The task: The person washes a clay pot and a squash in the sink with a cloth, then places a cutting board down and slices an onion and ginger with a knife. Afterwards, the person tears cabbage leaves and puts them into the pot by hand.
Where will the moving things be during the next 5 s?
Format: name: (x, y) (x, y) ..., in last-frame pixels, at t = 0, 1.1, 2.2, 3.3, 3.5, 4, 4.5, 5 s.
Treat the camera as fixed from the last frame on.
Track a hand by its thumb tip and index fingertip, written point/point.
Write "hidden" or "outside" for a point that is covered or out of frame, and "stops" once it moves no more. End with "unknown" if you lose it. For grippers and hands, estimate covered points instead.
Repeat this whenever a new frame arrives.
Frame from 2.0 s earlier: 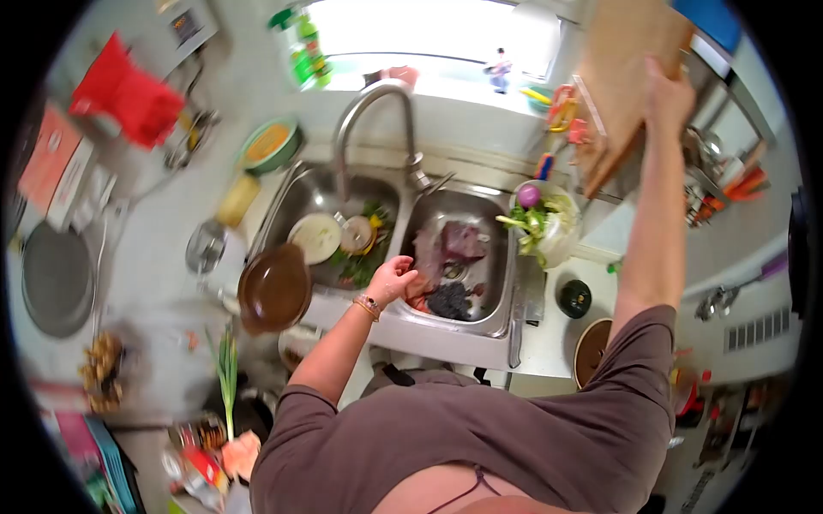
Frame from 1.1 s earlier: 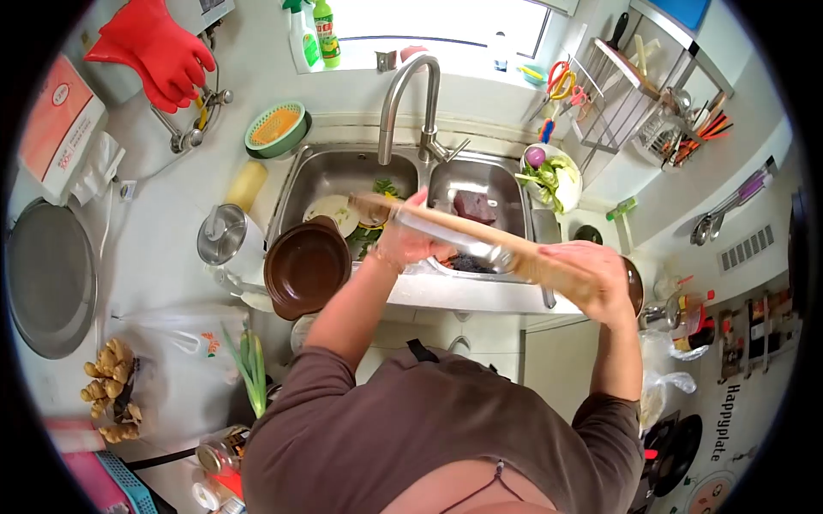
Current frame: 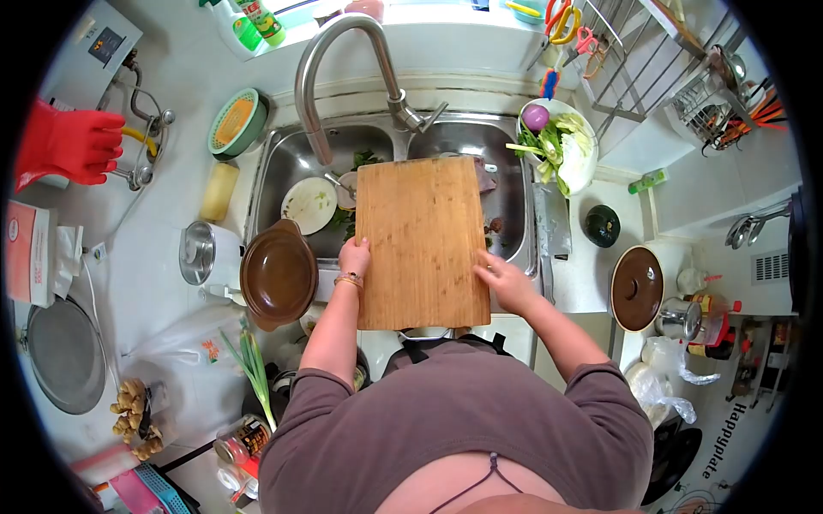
steel cleaver: (553, 229) (562, 240) (449, 254) (412, 267) (402, 260) (405, 253) (437, 254) (450, 267)
red onion: (535, 117) hidden (419, 259) (416, 263) (416, 262) (454, 216) stops
red onion half: hidden hidden hidden hidden hidden (401, 268) (401, 267) (389, 252)
left hand: (366, 237)/(363, 238) (545, 120)/(538, 110) (411, 259)/(404, 250) (412, 261)/(398, 274) (412, 262)/(399, 273) (394, 272)/(383, 267) (394, 271)/(388, 257) (382, 260)/(383, 239)
right hand: (490, 280)/(481, 265) (565, 304)/(575, 288) (475, 290)/(479, 278) (458, 307)/(457, 300) (443, 296)/(444, 291) (442, 286)/(441, 280) (467, 293)/(469, 285) (478, 301)/(480, 293)

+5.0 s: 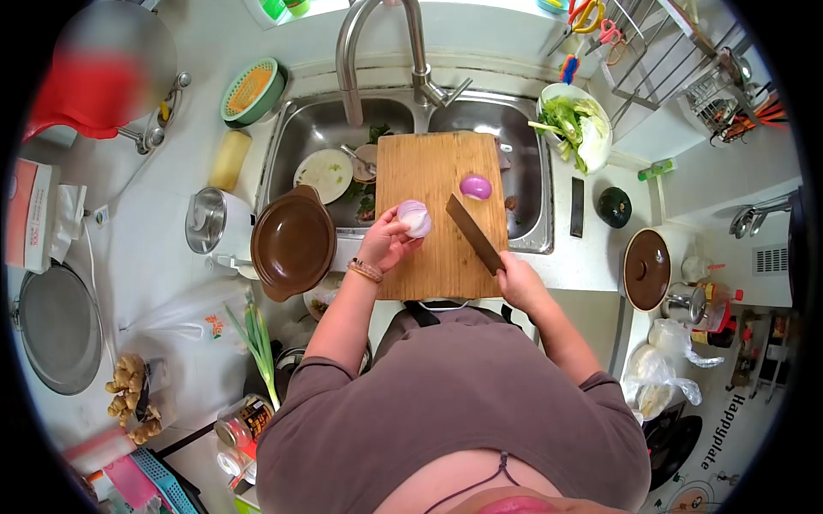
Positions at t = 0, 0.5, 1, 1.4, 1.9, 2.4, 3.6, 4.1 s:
steel cleaver: (475, 235) (474, 236) (479, 233) (474, 232) (476, 234) (478, 235) (535, 245) (477, 251)
red onion: (476, 188) (476, 188) (476, 188) (476, 188) (476, 188) (476, 188) (477, 193) (435, 242)
red onion half: (413, 218) (398, 208) (235, 100) (246, 88) (253, 90) stops
peeled ginger piece: hidden hidden hidden hidden hidden (249, 75) (426, 189) (426, 189)
left hand: (407, 225)/(407, 205) (392, 205)/(388, 194) (231, 99)/(232, 104) (236, 82)/(238, 97) (250, 96)/(251, 96) (248, 74)/(245, 68) (479, 202)/(482, 181) (434, 243)/(429, 236)
right hand: (501, 270)/(503, 263) (499, 274)/(500, 261) (492, 278)/(496, 266) (482, 274)/(487, 264) (486, 274)/(489, 265) (491, 275)/(496, 269) (546, 295)/(549, 284) (513, 290)/(506, 270)

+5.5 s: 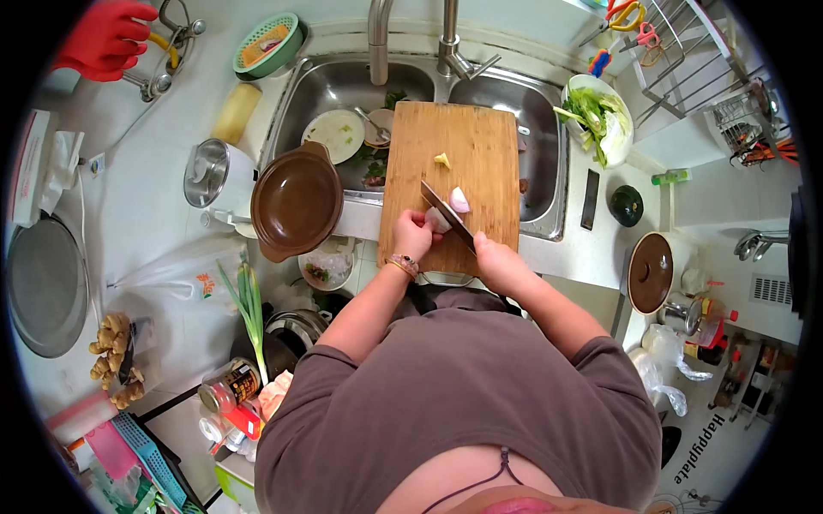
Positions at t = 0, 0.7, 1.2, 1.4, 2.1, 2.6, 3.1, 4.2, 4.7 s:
steel cleaver: (447, 213) (448, 224) (440, 217) (471, 197) (481, 204) (515, 208) (520, 205) (506, 204) (496, 201)
red onion: (440, 217) (445, 215) (446, 213) (447, 212) (451, 209) (472, 202) (480, 191) (479, 196) (478, 199)
left hand: (434, 217)/(428, 217) (426, 225)/(421, 220) (428, 227)/(421, 223) (433, 223)/(419, 208) (446, 207)/(441, 197) (485, 218)/(470, 175) (487, 210)/(479, 174) (475, 201)/(478, 197) (477, 202)/(479, 196)
right hand: (486, 256)/(484, 248) (492, 266)/(490, 257) (475, 255)/(477, 248) (500, 244)/(502, 235) (498, 249)/(494, 237) (525, 254)/(521, 241) (529, 250)/(526, 236) (533, 242)/(532, 235) (520, 235)/(525, 230)

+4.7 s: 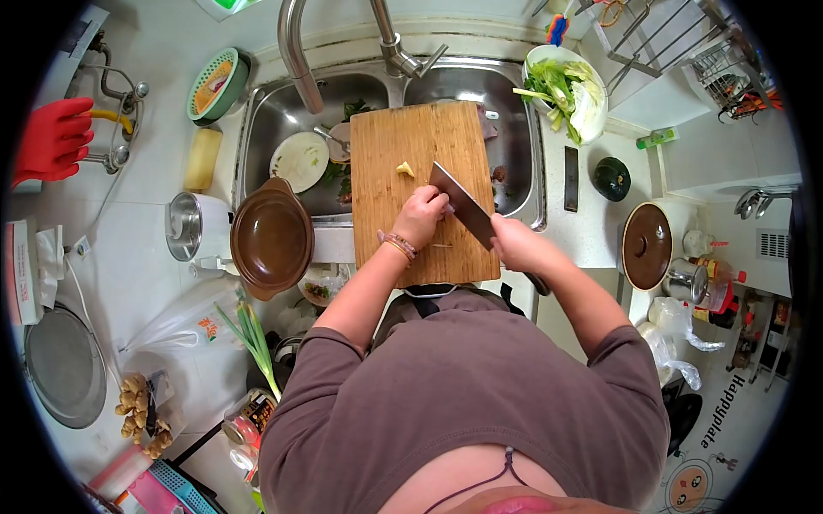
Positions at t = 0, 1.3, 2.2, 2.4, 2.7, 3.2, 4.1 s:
steel cleaver: (463, 206) (492, 210) (451, 242) (448, 240) (394, 235) (281, 242) (290, 239)
red onion: (446, 206) (448, 201) (424, 196) (420, 194) (361, 186) (262, 237) (283, 229)
left hand: (445, 209)/(446, 203) (440, 240)/(435, 213) (443, 217)/(431, 196) (438, 214)/(429, 197) (370, 210)/(357, 193) (264, 244)/(253, 228) (278, 247)/(274, 237)
right hand: (494, 238)/(499, 231) (513, 247)/(513, 244) (459, 255)/(457, 249) (457, 256)/(456, 250) (405, 252)/(405, 247) (304, 257)/(307, 252) (319, 257)/(321, 256)

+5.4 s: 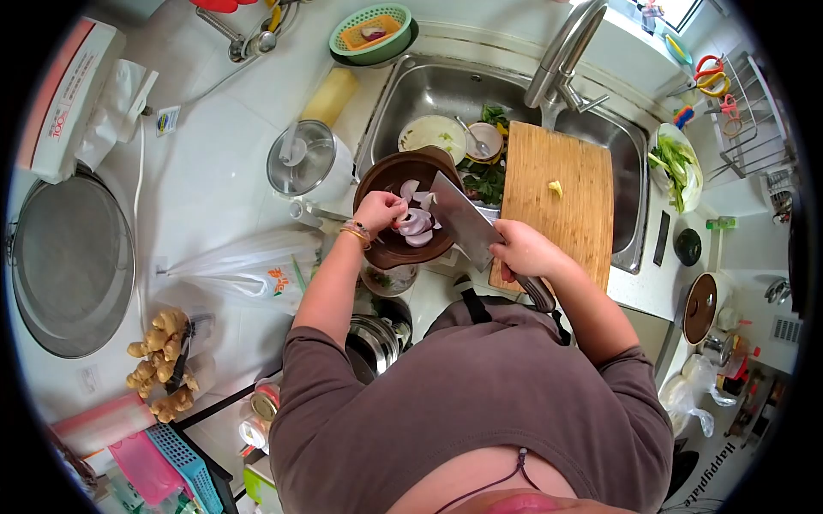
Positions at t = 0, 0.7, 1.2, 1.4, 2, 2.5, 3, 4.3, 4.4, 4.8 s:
steel cleaver: (464, 222) (460, 225) (461, 192) (493, 187) (612, 223) (610, 240) (600, 263) (589, 275) (592, 267) (590, 267)
peeled ginger piece: (556, 188) (556, 188) (556, 188) (556, 188) (556, 188) (558, 196) (574, 251) stops
left hand: (406, 208)/(405, 210) (426, 202)/(424, 192) (453, 217)/(450, 205) (417, 222)/(409, 211) (425, 200)/(425, 182) (555, 197)/(560, 187) (574, 257)/(576, 252) (569, 256)/(570, 252) stops
right hand: (495, 249)/(495, 246) (489, 249)/(486, 246) (479, 228)/(474, 223) (515, 225)/(510, 219) (615, 268)/(620, 248) (618, 281)/(619, 261) (620, 293)/(621, 291) (614, 299)/(614, 296) (616, 304)/(616, 299) (617, 307)/(616, 301)

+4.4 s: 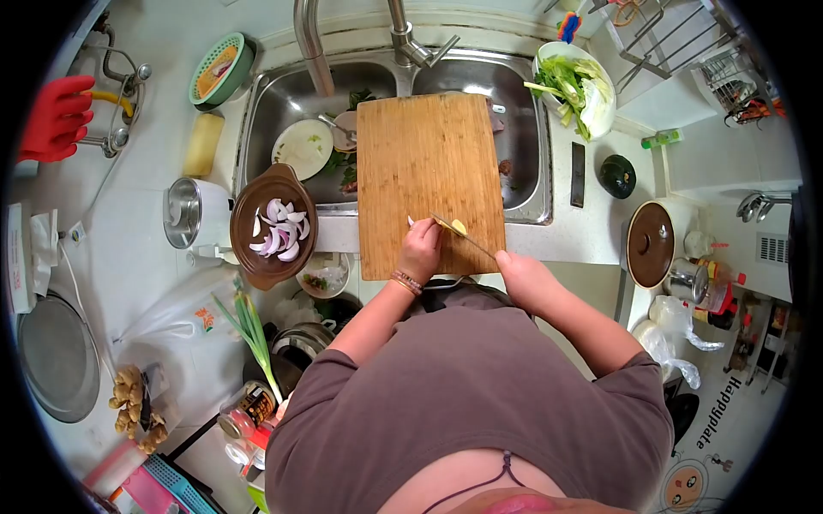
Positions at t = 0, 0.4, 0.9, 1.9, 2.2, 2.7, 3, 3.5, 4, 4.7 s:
steel cleaver: (464, 238) (461, 238) (461, 240) (491, 254) (512, 231) (486, 239) (472, 242) (291, 244) (295, 227) (315, 230)
peeled ginger piece: (446, 226) (451, 221) (454, 219) (462, 217) (457, 219) (452, 223) (448, 222) (268, 232) (258, 218) hidden
left hand: (439, 232)/(440, 226) (437, 232)/(438, 225) (435, 234)/(436, 226) (457, 248)/(459, 245) (409, 213)/(400, 196) (454, 239)/(445, 212) (450, 237)/(443, 217) (279, 237)/(271, 221) (259, 228)/(257, 218) (257, 222)/(257, 214)
right hand: (507, 273)/(506, 267) (508, 277)/(505, 269) (503, 272)/(501, 269) (522, 275)/(514, 260) (536, 267)/(537, 265) (506, 265)/(505, 269) (493, 269)/(493, 270) (317, 260)/(327, 261) (321, 239)/(326, 241) (342, 250)/(345, 252)

